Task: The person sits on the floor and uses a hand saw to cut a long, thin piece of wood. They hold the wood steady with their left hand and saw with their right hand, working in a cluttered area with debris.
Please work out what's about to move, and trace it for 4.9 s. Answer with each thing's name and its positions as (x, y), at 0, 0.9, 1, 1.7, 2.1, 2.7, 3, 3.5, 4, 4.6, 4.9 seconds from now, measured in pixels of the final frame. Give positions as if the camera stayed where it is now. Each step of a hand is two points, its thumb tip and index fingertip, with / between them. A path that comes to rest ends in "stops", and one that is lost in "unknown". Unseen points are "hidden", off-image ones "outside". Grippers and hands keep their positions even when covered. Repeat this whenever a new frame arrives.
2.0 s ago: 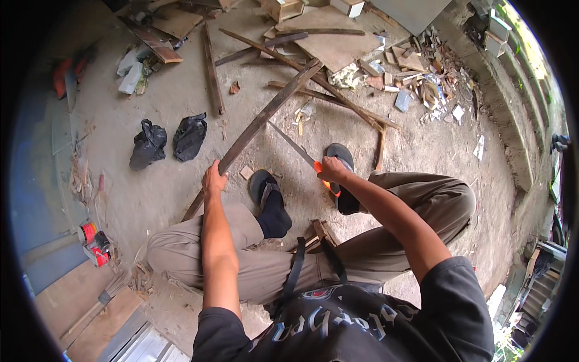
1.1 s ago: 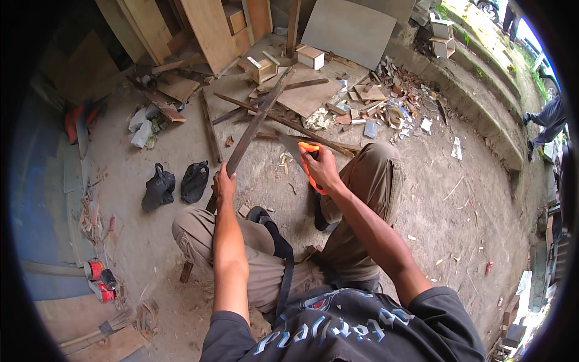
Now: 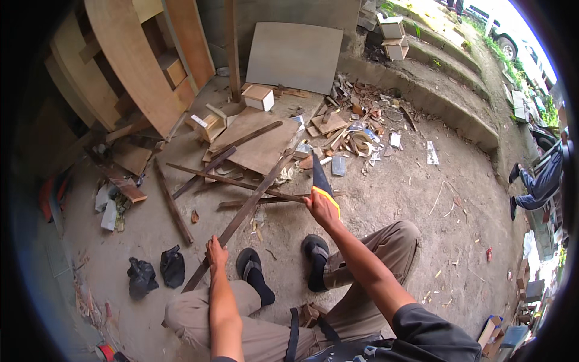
long dark wooden strip: (237, 220) (248, 198) (249, 197) (248, 197) (237, 196) (193, 227) (206, 250) (238, 273) (240, 271) (251, 264) (248, 265)
hand saw with orange handle: (322, 184) (314, 180) (314, 180) (314, 180) (314, 180) (314, 180) (314, 180) (314, 180) (316, 175) (333, 175) (327, 240)
small wooden box with white panels: (259, 97) (259, 97) (259, 97) (264, 96) (299, 95) (269, 198) (256, 241) (265, 250) stops
left hand: (224, 249)/(215, 239) (259, 192)/(246, 189) (260, 191)/(247, 189) (260, 192)/(247, 191) (251, 186)/(240, 182) (207, 223)/(190, 212) (214, 255)/(201, 243) (256, 269)/(250, 257) (285, 260)/(269, 244) (286, 246)/(276, 239) (287, 242)/(277, 236)
right hand: (304, 200)/(312, 191) (275, 112)/(284, 105) (272, 108)/(284, 100) (267, 103)/(282, 89) (316, 91)/(318, 99) (284, 193)/(288, 200) (271, 242)/(273, 248) (321, 223)/(327, 212) (320, 206)/(316, 192) (340, 189)/(342, 194) (348, 261)/(343, 266)

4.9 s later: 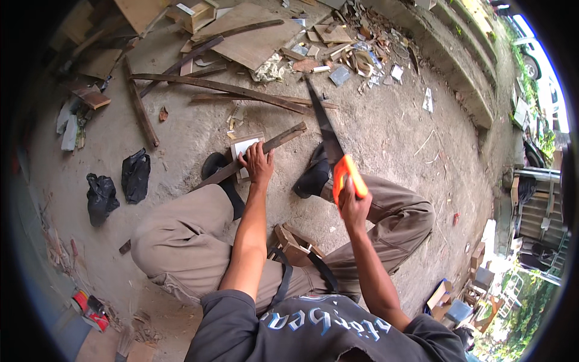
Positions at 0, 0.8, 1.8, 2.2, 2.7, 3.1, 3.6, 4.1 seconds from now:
hand saw with orange handle: (334, 149) (320, 180) (319, 188) (317, 193) (312, 184) (314, 185) stops
left hand: (272, 149)/(261, 141) (275, 157)/(268, 145) (284, 154)/(273, 154) (253, 149)/(234, 142) (255, 150)/(233, 142) (257, 146)/(232, 140) (259, 150)/(253, 155) (256, 151)/(253, 156)
right hand: (348, 180)/(340, 184) (321, 208)/(322, 212) (323, 219)/(331, 228) (321, 223)/(330, 230) (325, 218)/(333, 225) (332, 219)/(337, 227) stops

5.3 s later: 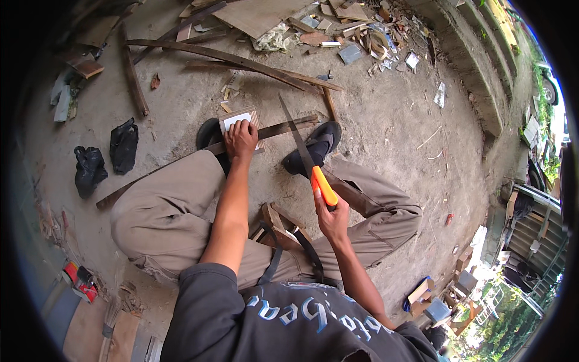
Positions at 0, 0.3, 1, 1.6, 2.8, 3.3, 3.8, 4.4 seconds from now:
hand saw with orange handle: (308, 163) (304, 167) (306, 164) (311, 178) (298, 154) (300, 150) (308, 168) (308, 176)
left hand: (251, 124)/(247, 127) (251, 120)/(248, 127) (256, 119)/(243, 108) stops
right hand: (316, 194)/(316, 199) (310, 200)/(311, 208) (314, 192)/(316, 199) (318, 208)/(318, 213) (304, 183)/(305, 185) (307, 177)/(307, 183) (315, 196)/(317, 201) (315, 207)/(315, 216)

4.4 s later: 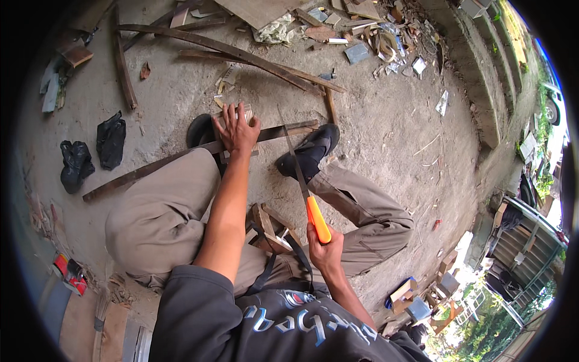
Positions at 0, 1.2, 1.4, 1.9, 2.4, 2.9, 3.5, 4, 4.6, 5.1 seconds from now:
hand saw with orange handle: (305, 188) (310, 195) (298, 154) (295, 158) (309, 199) (304, 187) (307, 190) (305, 197) stops
left hand: (253, 117)/(240, 102) (254, 115)/(240, 100) (259, 114)/(250, 112) (262, 118)/(253, 123) stops
right hand: (310, 221)/(309, 229) (316, 226)/(316, 229) (303, 179)/(305, 188) (293, 187)/(298, 196) (315, 238)/(315, 242) (308, 227)/(307, 232) (313, 228)/(314, 232) (309, 238)/(308, 238) (305, 233)/(307, 236) (306, 233)/(304, 232)

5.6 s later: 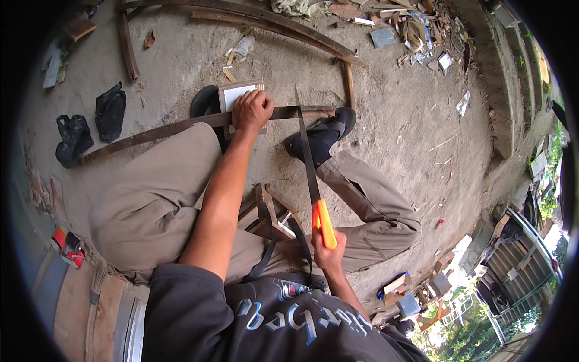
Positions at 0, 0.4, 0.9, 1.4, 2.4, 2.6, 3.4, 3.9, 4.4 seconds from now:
long dark wooden strip: (206, 121) (208, 122) (208, 120) (208, 121) (217, 125) (208, 121) (217, 122) (219, 121) (222, 116)
hand saw with orange handle: (313, 184) (309, 183) (307, 182) (310, 192) (314, 176) (309, 179) (324, 172) (339, 174) (339, 182)
left hand: (268, 98)/(264, 101) (265, 97)/(262, 100) (265, 98)/(261, 100) (266, 99)/(260, 102) (263, 89)/(258, 94) (267, 93)/(262, 96) (284, 101)/(278, 105) (262, 130)/(246, 93) (269, 132)/(277, 104)
right hand: (314, 230)/(313, 234) (306, 225)/(306, 229) (305, 224)/(304, 227) (307, 229)/(306, 230) (305, 205)/(309, 213) (298, 216)/(306, 221) (317, 210)/(316, 216) (328, 208)/(327, 212) (329, 214)/(328, 219)

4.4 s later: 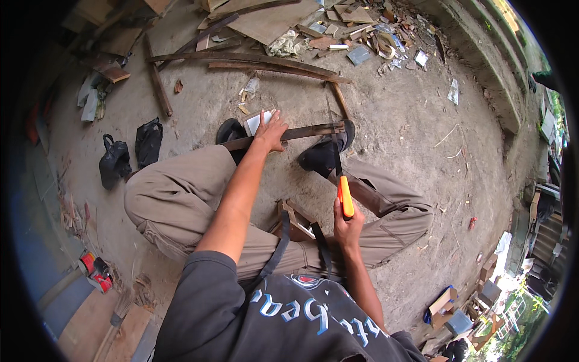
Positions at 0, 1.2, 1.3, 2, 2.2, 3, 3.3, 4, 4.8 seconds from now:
hand saw with orange handle: (339, 168) (333, 171) (329, 171) (325, 174) (327, 176) (333, 170) (327, 173) (327, 174) (327, 168)
small wooden box with white panels: (262, 128) (261, 136) stops
left hand: (282, 152)/(285, 129) (299, 141)/(287, 123) (285, 129)/(268, 115) (278, 129)/(263, 116) (277, 130)/(262, 118) (284, 134)/(275, 120) (283, 132)/(271, 120) (273, 123)/(254, 118) (269, 126)/(254, 120)
right hand: (337, 200)/(338, 206) (333, 202)/(334, 208) (327, 202)/(330, 209) (323, 207)/(326, 212) (330, 209)/(331, 215) (340, 199)/(343, 208) (328, 197)/(331, 209) (328, 202)/(328, 209) (334, 198)/(333, 205)

